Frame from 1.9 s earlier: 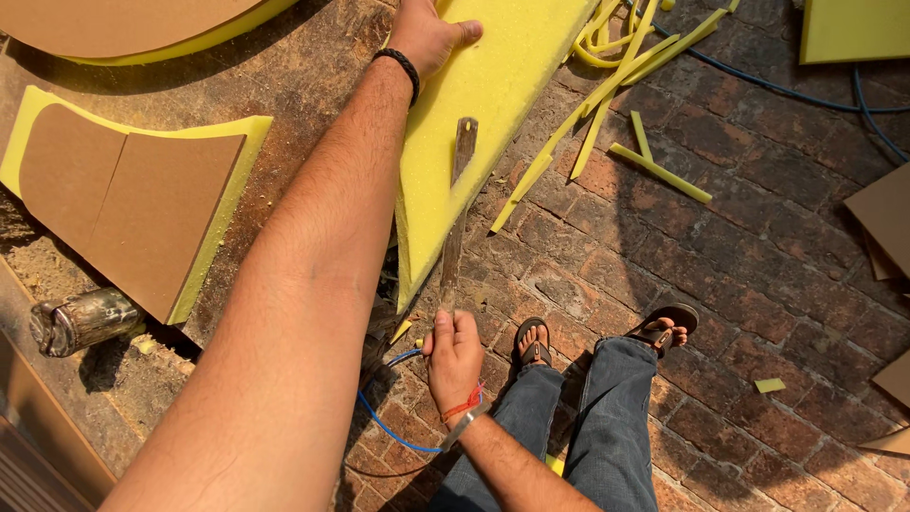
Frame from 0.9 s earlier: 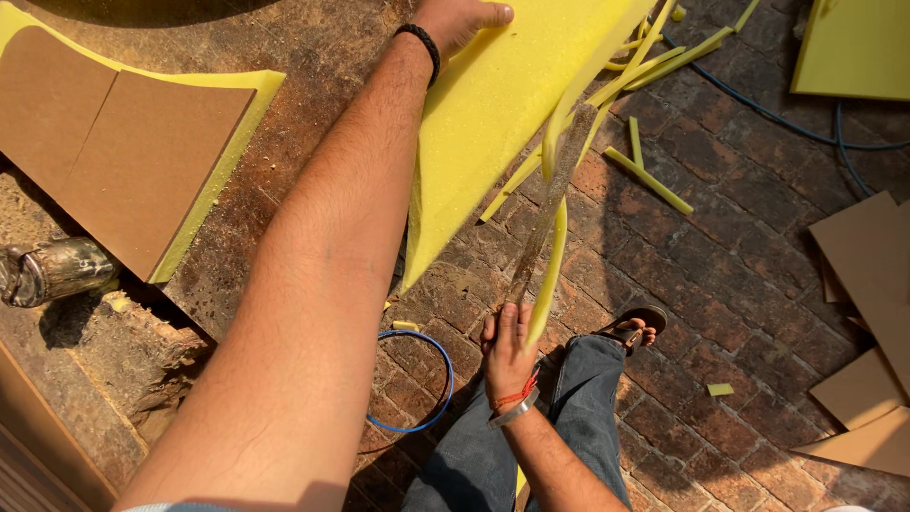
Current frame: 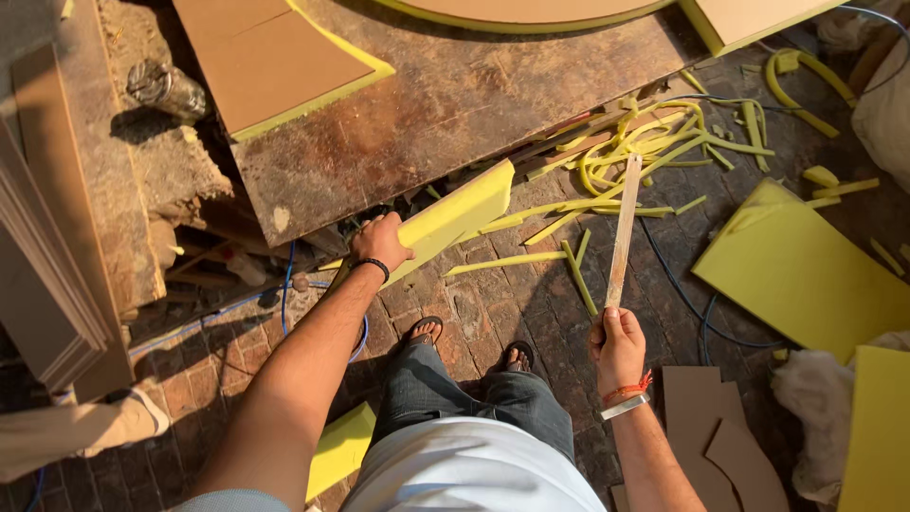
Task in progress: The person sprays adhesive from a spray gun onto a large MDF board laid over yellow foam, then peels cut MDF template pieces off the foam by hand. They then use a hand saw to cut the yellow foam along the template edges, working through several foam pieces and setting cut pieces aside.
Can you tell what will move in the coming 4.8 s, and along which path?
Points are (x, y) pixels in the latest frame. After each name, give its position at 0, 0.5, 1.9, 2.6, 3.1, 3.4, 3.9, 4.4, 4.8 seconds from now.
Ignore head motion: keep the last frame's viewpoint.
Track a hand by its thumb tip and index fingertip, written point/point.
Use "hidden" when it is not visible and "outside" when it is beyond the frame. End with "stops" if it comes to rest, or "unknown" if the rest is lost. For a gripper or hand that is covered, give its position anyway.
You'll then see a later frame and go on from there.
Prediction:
long metal saw blade: (623, 235) (463, 165) (530, 136) (488, 107) (336, 96) (283, 115) (250, 137) (394, 104) (467, 88)
long tapered yellow foam piece: (445, 222) (335, 394) hidden hidden (325, 414) stops
four-sided MDF template with yellow foam: (284, 68) (284, 68) (284, 68) (332, 135) (323, 159) (323, 160) (323, 172) (323, 166) (356, 167)
rounded MDF template with yellow foam: (227, 14) (227, 14) (227, 14) (277, 36) (272, 50) (263, 45) (276, 64) stops
left hand: (413, 263)/(394, 235) (341, 435)/(307, 437) (316, 101)/(345, 117) (352, 175)/(367, 194) (336, 162)/(305, 162) (338, 161)/(299, 162) (341, 166)/(301, 165) (338, 164)/(298, 166) (346, 187)/(287, 204)
right hand: (613, 308)/(604, 319) (514, 228)/(518, 241) (549, 205)/(540, 218) (525, 158)/(524, 174) (394, 97)/(374, 77) (341, 94)/(316, 91) (331, 121)/(290, 125) (484, 72)/(455, 71) (518, 124)/(510, 106)

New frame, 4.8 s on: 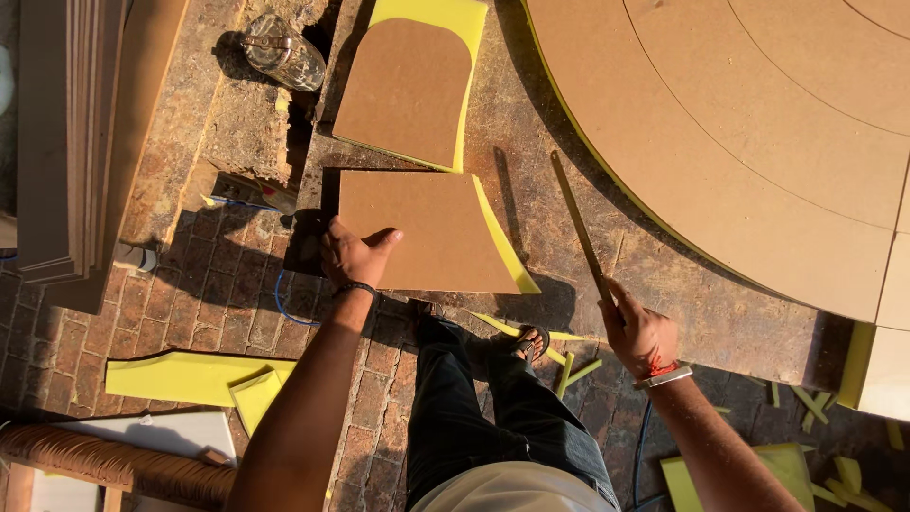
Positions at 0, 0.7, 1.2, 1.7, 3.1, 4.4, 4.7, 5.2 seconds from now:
long metal saw blade: (580, 228) (513, 215) (495, 204) (583, 313) (622, 460) (586, 483) (586, 439) (640, 337)
four-sided MDF template with yellow foam: (419, 232) (445, 242) (435, 241) (444, 242) (549, 286) (549, 316) (541, 307) (550, 303)
left hand: (399, 238)/(335, 217) (498, 265)/(475, 182) (498, 295)/(472, 206) (504, 290)/(476, 205) (492, 278)/(491, 249) (563, 370)/(576, 351) (602, 320)/(623, 274) (595, 321)/(623, 281)
right hand: (603, 303)/(609, 279) (538, 277)/(536, 248) (529, 268)/(522, 244) (639, 383)/(627, 355) (552, 493)/(579, 491) outside/(504, 506) (526, 476)/(510, 470) (590, 369)/(574, 366)

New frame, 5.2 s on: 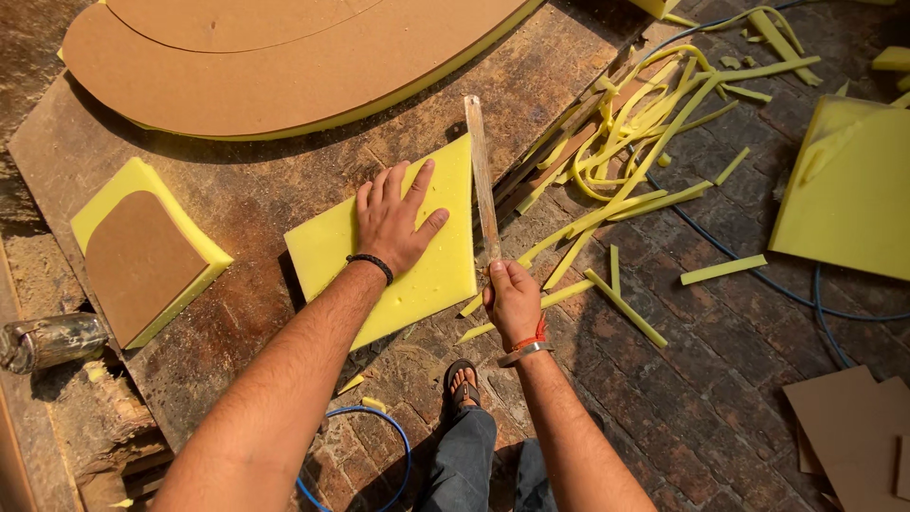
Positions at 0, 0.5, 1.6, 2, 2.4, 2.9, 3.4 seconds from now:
long metal saw blade: (483, 178) (465, 153) (496, 321) (472, 265) (449, 317) (433, 293) (405, 366)
four-sided MDF template with yellow foam: (391, 245) (386, 246) (393, 244) (386, 278) (393, 278) (396, 271) (398, 271)
thin yellow foam strip: hidden hidden (498, 235) (547, 238) stops
left hand: (444, 213)/(425, 164) (444, 212)/(424, 162) (446, 200)/(438, 159) (385, 211)/(358, 176) (387, 208)/(359, 172) (391, 199)/(360, 161) (389, 197)/(355, 159)
right hand: (494, 247)/(482, 262) (486, 247)/(477, 267) (506, 409)/(492, 426) (475, 339)/(464, 354) (433, 380)/(420, 393) (414, 398)/(401, 414) (386, 449)/(372, 465)

